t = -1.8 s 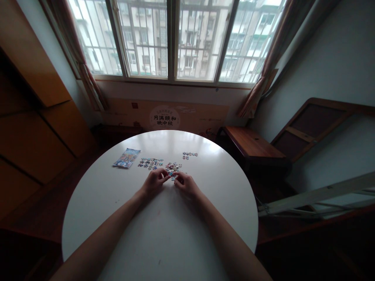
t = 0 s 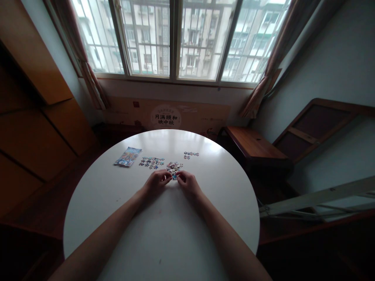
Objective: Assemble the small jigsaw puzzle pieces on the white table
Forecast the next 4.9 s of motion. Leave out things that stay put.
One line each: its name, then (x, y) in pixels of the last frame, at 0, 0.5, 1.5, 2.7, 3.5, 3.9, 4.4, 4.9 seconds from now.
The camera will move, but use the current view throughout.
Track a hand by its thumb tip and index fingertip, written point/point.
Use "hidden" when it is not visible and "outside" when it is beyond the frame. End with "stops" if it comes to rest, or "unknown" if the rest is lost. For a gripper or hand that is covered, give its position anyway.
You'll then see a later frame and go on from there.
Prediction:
small light-blue jigsaw piece: (175, 176) (175, 176) (191, 170) (192, 163) (191, 158) stops
right hand: (178, 178)/(175, 176) (177, 178)/(175, 178) (194, 172)/(193, 172) (191, 169)/(191, 163) (190, 164)/(191, 159) stops

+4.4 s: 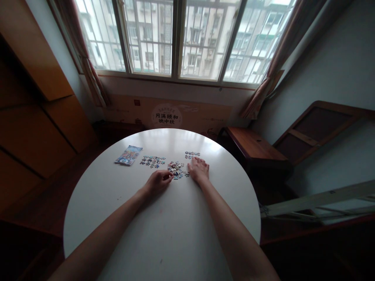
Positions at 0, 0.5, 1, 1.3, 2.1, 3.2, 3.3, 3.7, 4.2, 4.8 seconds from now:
right hand: (189, 164)/(192, 158) (189, 164)/(192, 158) (191, 164)/(197, 155) (192, 164)/(196, 157) (186, 168)/(185, 165) (184, 173)/(180, 172) (184, 172)/(181, 171) (177, 175)/(175, 174) stops

